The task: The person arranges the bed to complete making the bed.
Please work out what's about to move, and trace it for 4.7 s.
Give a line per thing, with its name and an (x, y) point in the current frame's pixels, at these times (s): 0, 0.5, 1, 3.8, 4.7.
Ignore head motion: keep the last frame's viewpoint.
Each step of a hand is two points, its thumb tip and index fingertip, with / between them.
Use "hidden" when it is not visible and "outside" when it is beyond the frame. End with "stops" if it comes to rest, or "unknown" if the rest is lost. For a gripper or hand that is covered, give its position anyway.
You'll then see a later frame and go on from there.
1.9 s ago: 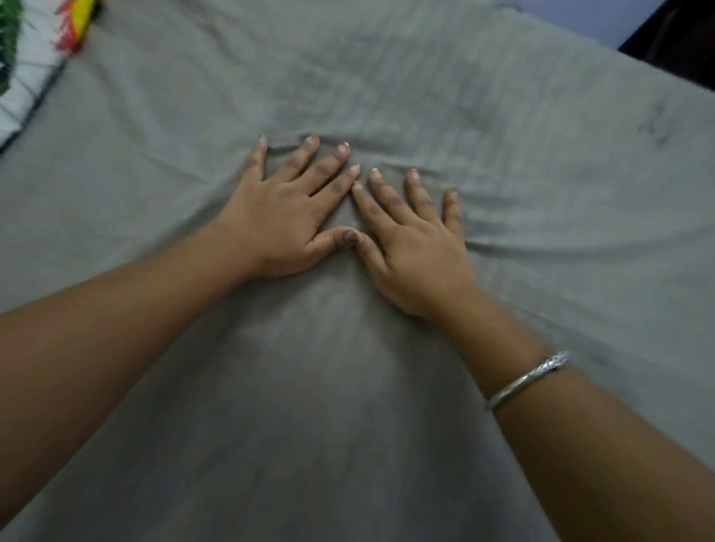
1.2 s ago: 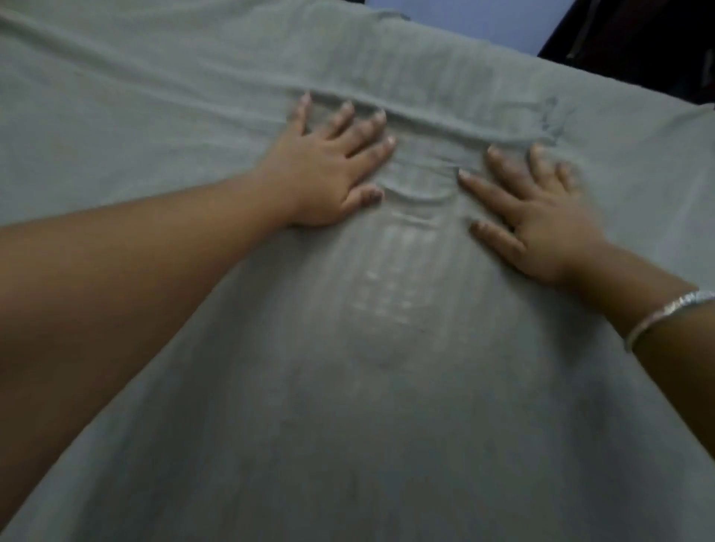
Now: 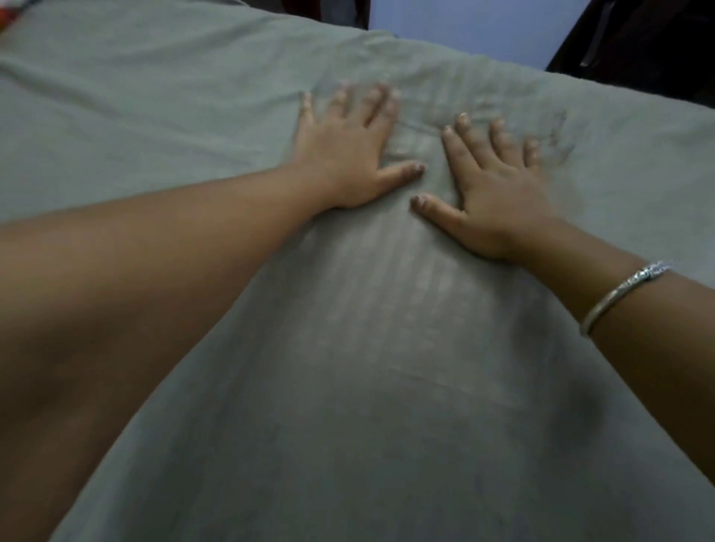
grey-green bed sheet: (374, 313) (326, 313) (101, 142) stops
colourful diamond-patterned blanket: (11, 11) (11, 11) (11, 11) outside outside
left hand: (416, 162)/(393, 93) (276, 251)/(255, 180) unknown
right hand: (414, 197)/(445, 126) (288, 268)/(345, 194) unknown

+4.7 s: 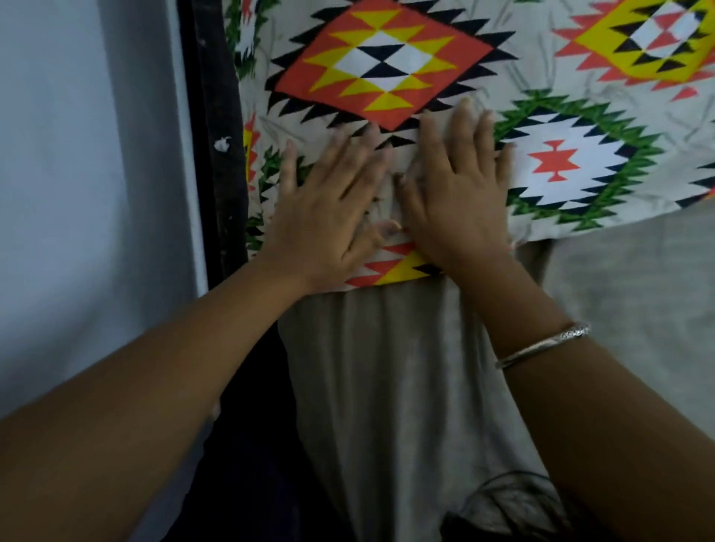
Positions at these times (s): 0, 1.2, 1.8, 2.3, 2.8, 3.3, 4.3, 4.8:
colourful diamond-patterned blanket: (458, 112) (560, 56) (673, 22) (666, 5) (667, 25) (663, 19) outside (604, 10)
left hand: (399, 211)/(383, 144) (689, 157)/outside outside outside outside outside outside outside
right hand: (398, 173)/(427, 113) outside outside outside outside outside outside outside

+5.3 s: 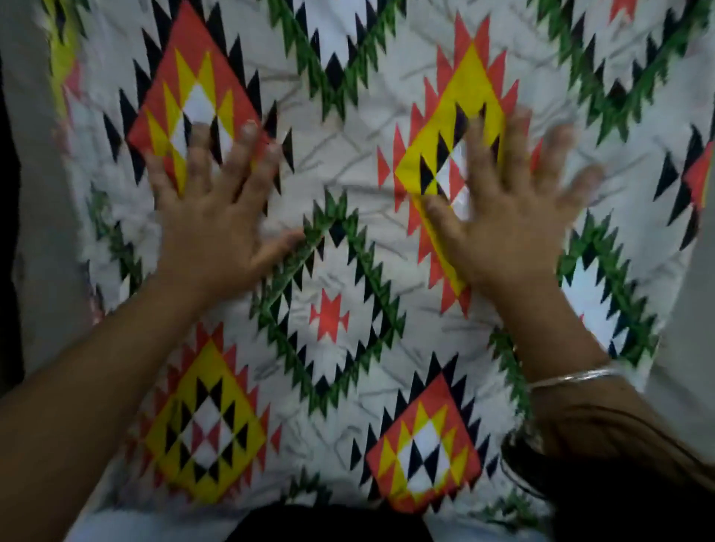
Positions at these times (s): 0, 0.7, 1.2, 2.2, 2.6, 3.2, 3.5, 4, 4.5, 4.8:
colourful diamond-patterned blanket: (369, 246) (382, 164) stops
left hand: (305, 225)/(273, 144) (313, 222)/(262, 125) unknown
right hand: (423, 194)/(472, 121) (396, 234)/(453, 158) unknown

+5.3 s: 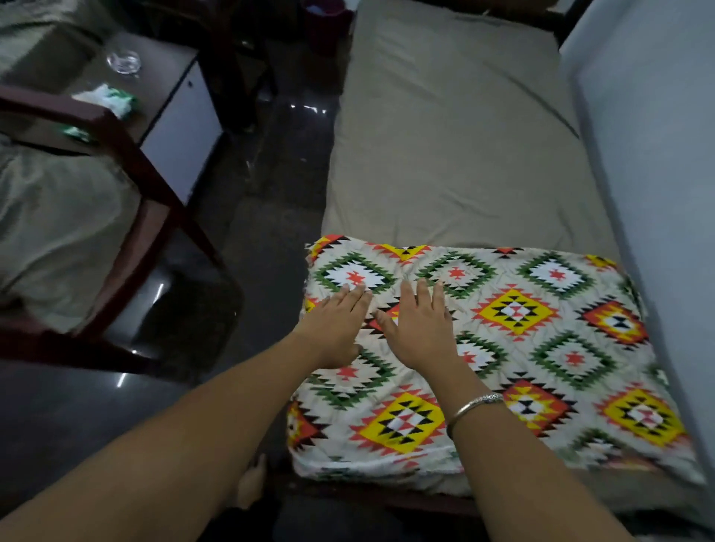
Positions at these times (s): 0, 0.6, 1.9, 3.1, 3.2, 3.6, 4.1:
grey-green bed sheet: (464, 134) (464, 134) (464, 134) (464, 134) (464, 134) (493, 128) (500, 126)
left hand: (363, 342)/(368, 284) (290, 292)/(301, 240) (398, 52)/(422, 34) (514, 70)/(528, 69) (521, 76)/(535, 74) (532, 93)/(546, 93) (542, 89)/(556, 86)
right hand: (378, 307)/(407, 277) (307, 267)/(345, 245) (407, 47)/(436, 56) (512, 71)/(528, 82) (518, 76)/(534, 85) (529, 92)/(545, 98) (538, 88)/(553, 90)

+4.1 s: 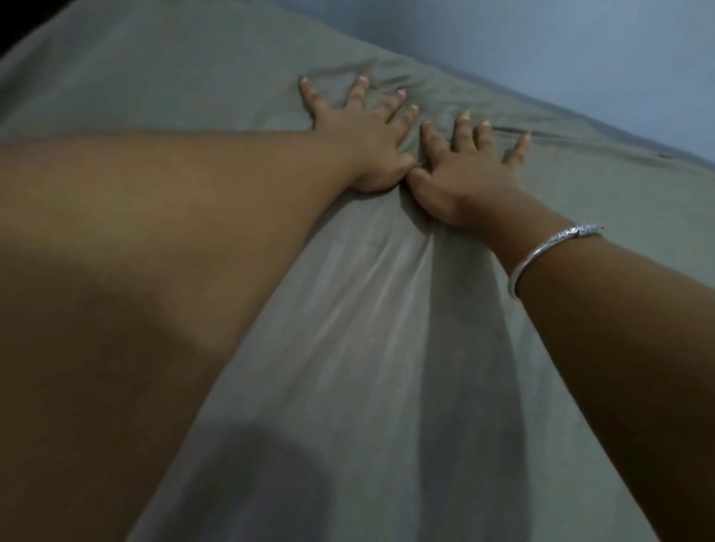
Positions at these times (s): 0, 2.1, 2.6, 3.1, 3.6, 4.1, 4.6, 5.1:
grey-green bed sheet: (391, 279) hidden (280, 293) (282, 282) (288, 296) (276, 380) (240, 440) (230, 491)

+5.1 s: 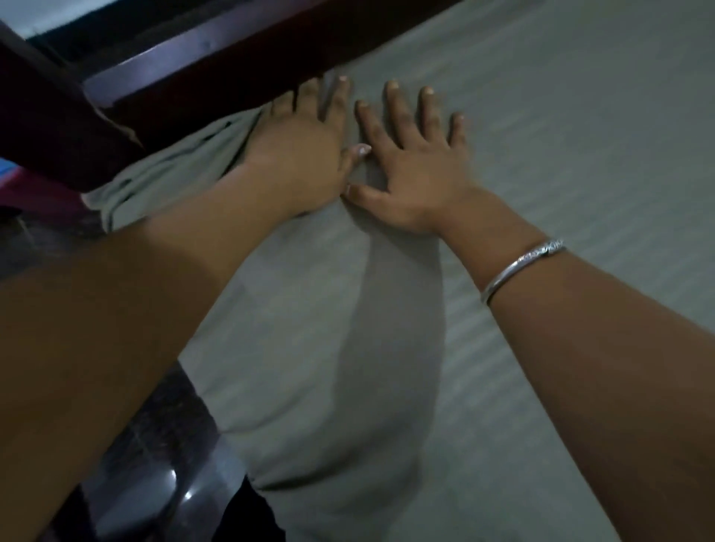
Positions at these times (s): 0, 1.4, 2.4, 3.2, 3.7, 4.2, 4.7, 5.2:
grey-green bed sheet: (458, 279) (450, 378) outside outside outside outside outside outside
left hand: (360, 143)/(342, 72) (261, 343)/(273, 260) outside outside outside outside outside outside
right hand: (345, 182)/(362, 94) (265, 356)/(282, 281) outside outside outside outside outside outside

